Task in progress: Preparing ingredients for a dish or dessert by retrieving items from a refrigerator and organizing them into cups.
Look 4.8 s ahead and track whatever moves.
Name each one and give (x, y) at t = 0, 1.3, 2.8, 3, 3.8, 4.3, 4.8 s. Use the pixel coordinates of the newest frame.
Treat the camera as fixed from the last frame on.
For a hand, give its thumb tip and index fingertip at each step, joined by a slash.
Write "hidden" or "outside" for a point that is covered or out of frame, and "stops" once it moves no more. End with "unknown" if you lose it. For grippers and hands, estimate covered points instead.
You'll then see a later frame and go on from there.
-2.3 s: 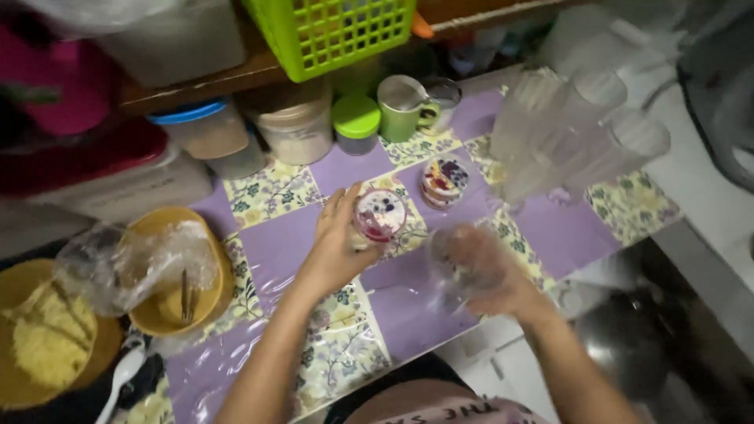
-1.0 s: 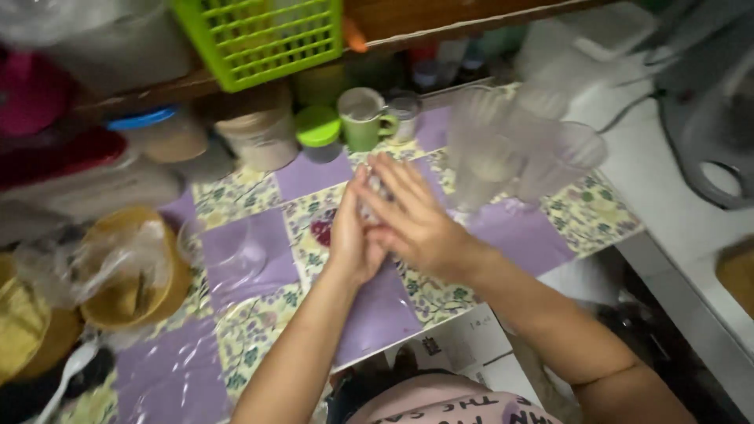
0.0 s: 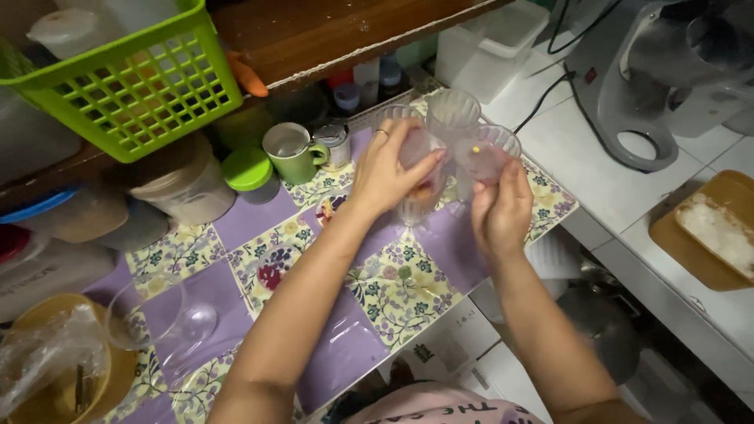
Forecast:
small clear lidded plastic cup: (417, 153) (359, 276) (373, 277) stops
small clear lidded plastic cup: (278, 269) (281, 270) (384, 91) (390, 107) (382, 120) (401, 89) (395, 140)
left hand: (441, 157)/(421, 125) (290, 292)/(247, 248) (386, 66)/(388, 70) (401, 77)/(396, 81) (392, 103)/(391, 96) (383, 43)/(407, 57) (368, 96)/(397, 104)
right hand: (516, 164)/(495, 149) (374, 307)/(350, 293) (467, 58)/(440, 65) (483, 86)/(455, 88) (474, 99)/(450, 101) (455, 73)/(434, 72) (435, 142)/(423, 124)

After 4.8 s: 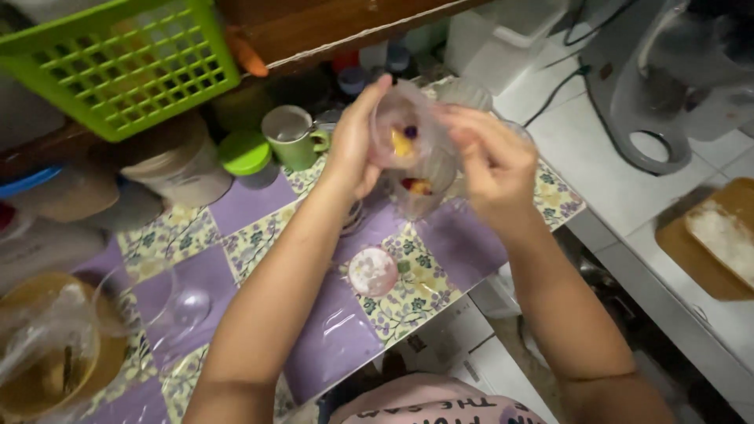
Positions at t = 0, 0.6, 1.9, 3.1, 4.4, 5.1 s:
small clear lidded plastic cup: (402, 130) (227, 322) (215, 304) (360, 81) (253, 263) (400, 279)
metal spoon: hidden hidden (334, 131) (400, 82) (373, 194) (416, 225)
left hand: (377, 81)/(407, 91) (215, 286)/(254, 267) (226, 252)/(255, 242) (337, 56)/(331, 36) (229, 245)/(261, 231) (340, 251)/(312, 212)
right hand: (446, 135)/(434, 115) (315, 177)/(308, 175) (374, 139)/(371, 134) (438, 77)/(422, 75) (433, 199)/(421, 196) (475, 241)/(461, 231)

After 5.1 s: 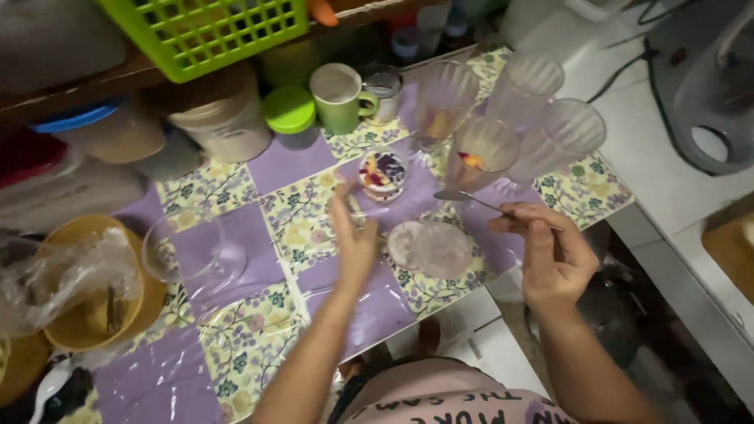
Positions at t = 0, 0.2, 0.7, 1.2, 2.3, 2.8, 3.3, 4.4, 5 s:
small clear lidded plastic cup: (443, 250) (443, 250) (443, 250) (418, 242) (303, 233) stops
small clear lidded plastic cup: (382, 174) (382, 174) (371, 167) (318, 194) (393, 181) (552, 86) (584, 70) (581, 103) (557, 83)
metal spoon: (474, 201) (476, 199) (493, 227) (508, 251) hidden hidden hidden hidden (643, 147)
left hand: (376, 221)/(353, 179) (394, 206)/(348, 141) (393, 188)/(332, 137) (344, 218)/(275, 170) (432, 197)/(354, 132) (516, 34)/(519, 86) (584, 33)/(590, 41) (620, 113)/(604, 92) (571, 17)/(572, 47)
right hand: (538, 224)/(521, 213) (542, 223)/(525, 215) (459, 293)/(482, 227) (414, 276)/(413, 213) (405, 234)/(414, 143) (551, 115)/(562, 74) (715, 66)/(663, 60) (680, 156)/(647, 134) (725, 51)/(697, 48)

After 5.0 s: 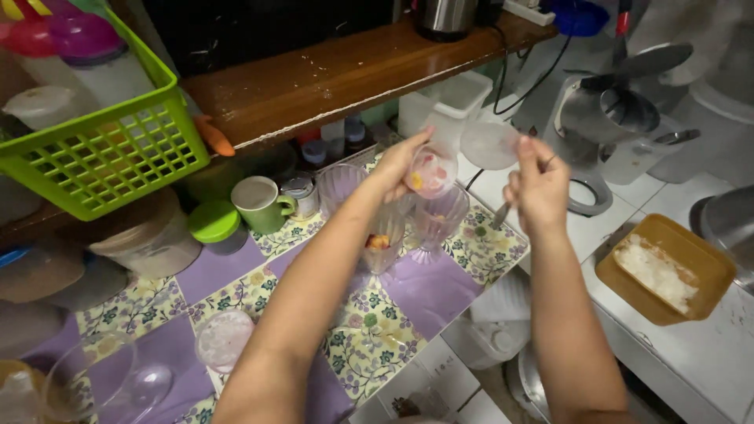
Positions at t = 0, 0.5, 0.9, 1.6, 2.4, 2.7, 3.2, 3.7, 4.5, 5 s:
small clear lidded plastic cup: (431, 172) (435, 165) (437, 161) (459, 173) (445, 152) (357, 179) (214, 328) (223, 333) stops
small clear lidded plastic cup: (300, 271) (300, 271) (300, 271) (300, 271) (300, 271) (300, 271) (300, 271) (300, 271) (339, 226) (391, 166)
metal spoon: (503, 212) (487, 186) (459, 169) (469, 189) (485, 198) (484, 216) (333, 307) (348, 297) hidden hidden
left hand: (427, 125)/(441, 143) (431, 125)/(440, 152) (438, 128)/(445, 138) (462, 146)/(464, 152) (447, 129)/(449, 139) (321, 143)/(367, 138) (192, 317)/(200, 295) (236, 305)/(198, 274) (363, 242)/(290, 208) (348, 120)/(392, 135)
right hand: (526, 140)/(512, 138) (521, 195)/(507, 189) (481, 193)/(475, 183) (485, 221)/(479, 205) (519, 223)/(512, 216) (544, 228)/(532, 225) (373, 298)/(365, 298) (387, 296)/(380, 295) (383, 248)/(391, 190) (404, 199)/(378, 134)

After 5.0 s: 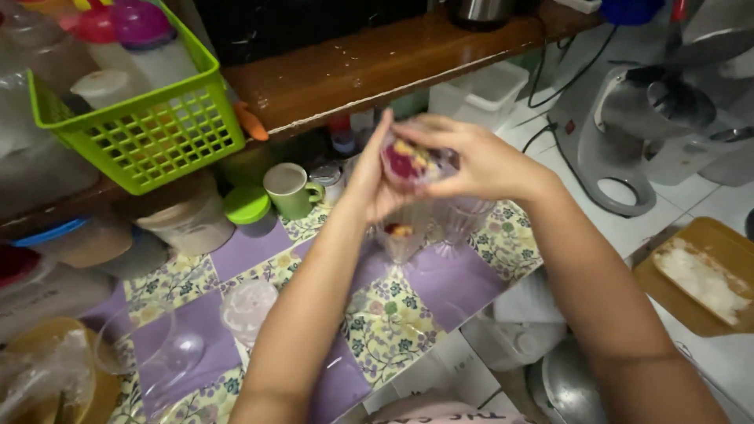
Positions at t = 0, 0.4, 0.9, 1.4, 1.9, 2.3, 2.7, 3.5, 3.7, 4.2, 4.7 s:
small clear lidded plastic cup: (415, 160) (435, 111) (435, 129) (445, 163) (447, 157) (438, 160) (437, 155) (427, 142) (426, 141) (431, 139) (431, 134)
metal spoon: hidden hidden (520, 156) (531, 183) (509, 172) (487, 162) (467, 152) (458, 147) (456, 146) (449, 148) (453, 157)
left hand: (374, 113)/(418, 129) (412, 80)/(427, 92) (444, 117)/(435, 124) (461, 155)/(451, 136) (462, 148)/(452, 135) (460, 132)/(446, 132) (446, 119)/(441, 128) (426, 106)/(435, 127) (424, 104)/(433, 127) (430, 100)/(442, 122) (431, 99)/(439, 119)
right hand: (426, 193)/(402, 127) (440, 138)/(430, 111) (492, 157)/(483, 146) (503, 181)/(495, 167) (514, 180)/(519, 163) (537, 176)/(520, 172) (479, 172)/(480, 158) (467, 185)/(455, 167) (466, 171)/(458, 154) (462, 175)/(454, 160) (471, 181)/(466, 169)

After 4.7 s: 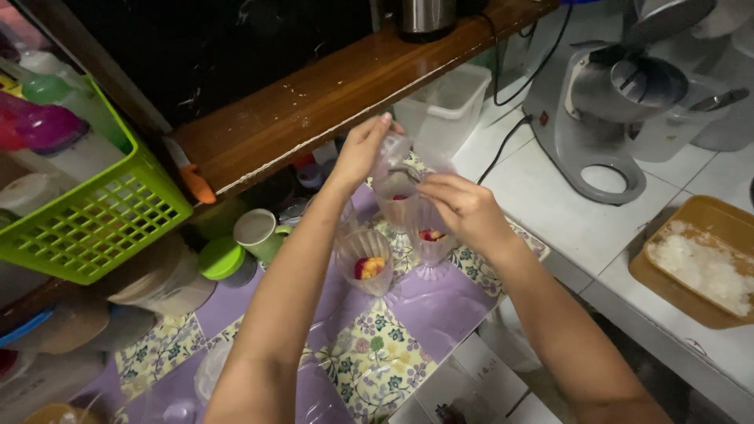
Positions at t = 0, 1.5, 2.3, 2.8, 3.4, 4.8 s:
small clear lidded plastic cup: (394, 150) (264, 374) outside outside hidden hidden
metal spoon: (409, 175) outside outside outside outside hidden
left hand: (384, 117)/(398, 134) (233, 374)/(236, 344) (610, 407)/(616, 384) outside outside outside
right hand: (431, 197)/(424, 186) (300, 351)/(296, 385) outside outside outside (276, 214)/(276, 194)

